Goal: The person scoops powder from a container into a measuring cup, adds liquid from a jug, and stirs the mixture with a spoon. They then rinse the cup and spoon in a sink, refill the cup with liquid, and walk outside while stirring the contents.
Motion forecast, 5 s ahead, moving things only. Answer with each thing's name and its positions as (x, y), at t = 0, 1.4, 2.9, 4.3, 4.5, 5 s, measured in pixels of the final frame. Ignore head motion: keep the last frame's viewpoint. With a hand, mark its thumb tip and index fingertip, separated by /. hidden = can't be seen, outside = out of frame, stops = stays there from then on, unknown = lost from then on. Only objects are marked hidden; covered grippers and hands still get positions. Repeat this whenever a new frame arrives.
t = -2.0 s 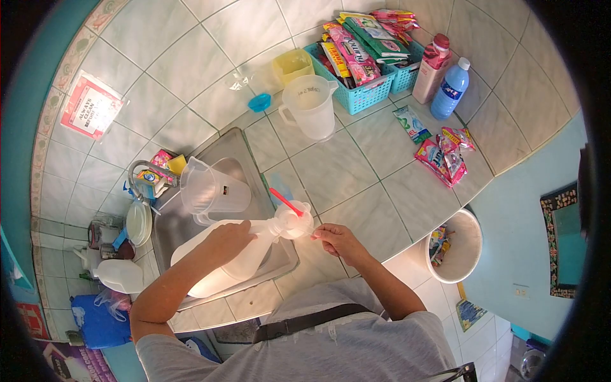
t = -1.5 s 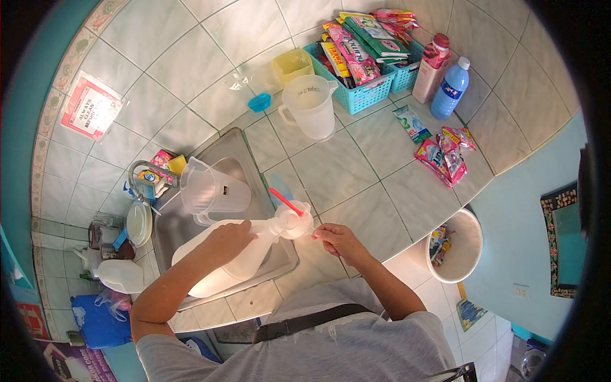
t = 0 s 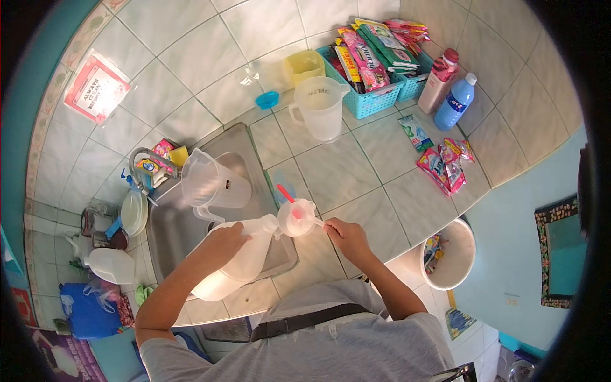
right hand: (326, 228)/(328, 227) (318, 232)/(315, 238) (322, 232)/(316, 238) stops

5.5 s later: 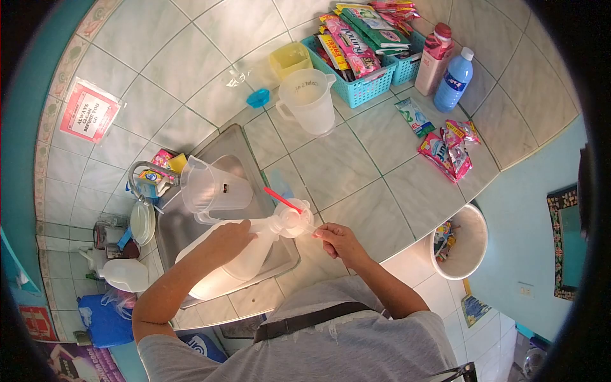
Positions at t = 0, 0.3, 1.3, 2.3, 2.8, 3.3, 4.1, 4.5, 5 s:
right hand: (320, 231)/(315, 237) (320, 230)/(315, 237) (320, 229)/(317, 235) (326, 238)/(321, 226) (313, 234)/(312, 241) stops

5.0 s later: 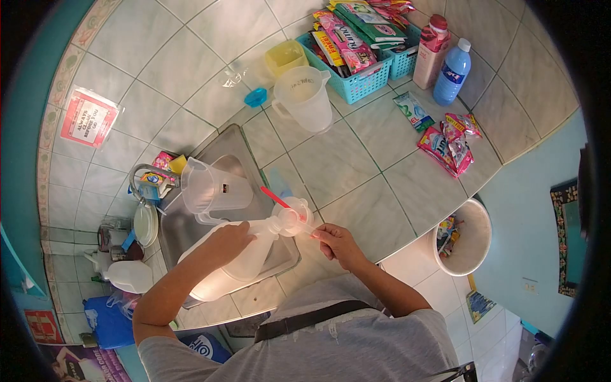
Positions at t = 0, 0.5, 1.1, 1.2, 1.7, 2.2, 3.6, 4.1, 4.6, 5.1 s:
large translucent white gallon jug: (227, 259) (227, 259) (227, 258) (227, 258) (232, 258) (211, 236) (243, 107) stops
small clear measuring scoop: (292, 222) (293, 221) (294, 221) (294, 220) (295, 220) (297, 214) (277, 214) (276, 220) (277, 230) (275, 230)
left hand: (254, 238)/(243, 233) (255, 238)/(244, 233) (255, 238)/(245, 233) (255, 238)/(245, 233) (255, 238)/(243, 234) (184, 212)/(183, 205) (210, 94)/(215, 101) (201, 151)/(193, 145) (264, 243)/(251, 225) (278, 240)/(267, 226)

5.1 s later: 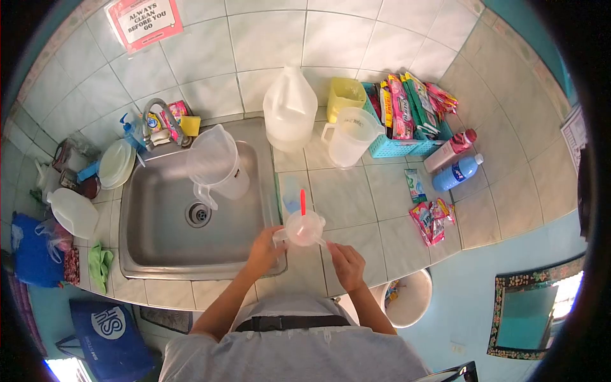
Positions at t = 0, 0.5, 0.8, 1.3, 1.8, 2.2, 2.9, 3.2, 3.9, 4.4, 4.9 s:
small clear measuring cup: (305, 228) (305, 230) (306, 234) (306, 240) (328, 261) (350, 313) outside outside outside outside hidden
red plastic spoon: (304, 206) (305, 211) (305, 216) (310, 218) (352, 264) (359, 337) outside outside outside hidden hidden
small clear measuring scoop: (310, 236) (314, 169) (291, 159) (296, 158) hidden hidden hidden hidden hidden hidden hidden
left hand: (285, 246)/(279, 228) (288, 245)/(279, 232) (289, 248)/(281, 236) (289, 252)/(286, 243) (309, 272)/(305, 262) (331, 317)/(333, 308) outside outside outside outside unknown
right hand: (333, 254)/(329, 242) (331, 186)/(326, 186) (306, 175)/(305, 175) (311, 208)/(307, 198) (358, 263)/(356, 259) (359, 343)/(366, 334) outside outside outside unknown

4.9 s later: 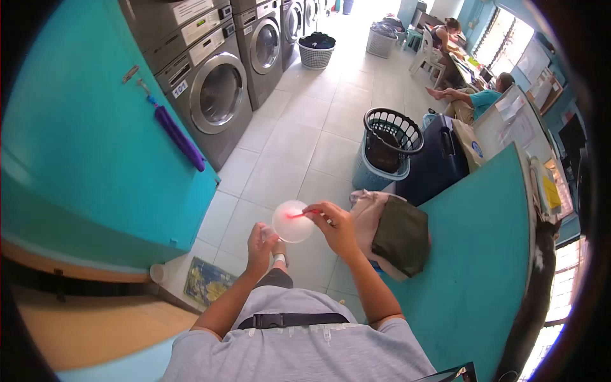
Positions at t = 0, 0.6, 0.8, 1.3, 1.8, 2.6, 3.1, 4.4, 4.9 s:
small clear measuring cup: (292, 222) (316, 94) (324, 72) (330, 38) (349, 24) (361, 11) (368, 8) outside outside
red plastic spoon: (301, 214) (321, 83) (336, 57) (335, 27) (351, 16) (366, 6) (375, 5) outside outside
left hand: (276, 235)/(271, 229) (302, 97)/(299, 97) (312, 74)/(309, 73) (321, 38)/(320, 38) (342, 23)/(341, 24) (356, 10)/(354, 9) (364, 7)/(363, 7) outside outside
right hand: (311, 216)/(310, 212) (327, 84)/(326, 80) (340, 58)/(339, 55) (340, 28)/(339, 27) (354, 16)/(354, 15) (368, 6)/(368, 6) (375, 5)/(375, 5) (369, 12)/(369, 13) (368, 6)/(368, 7)

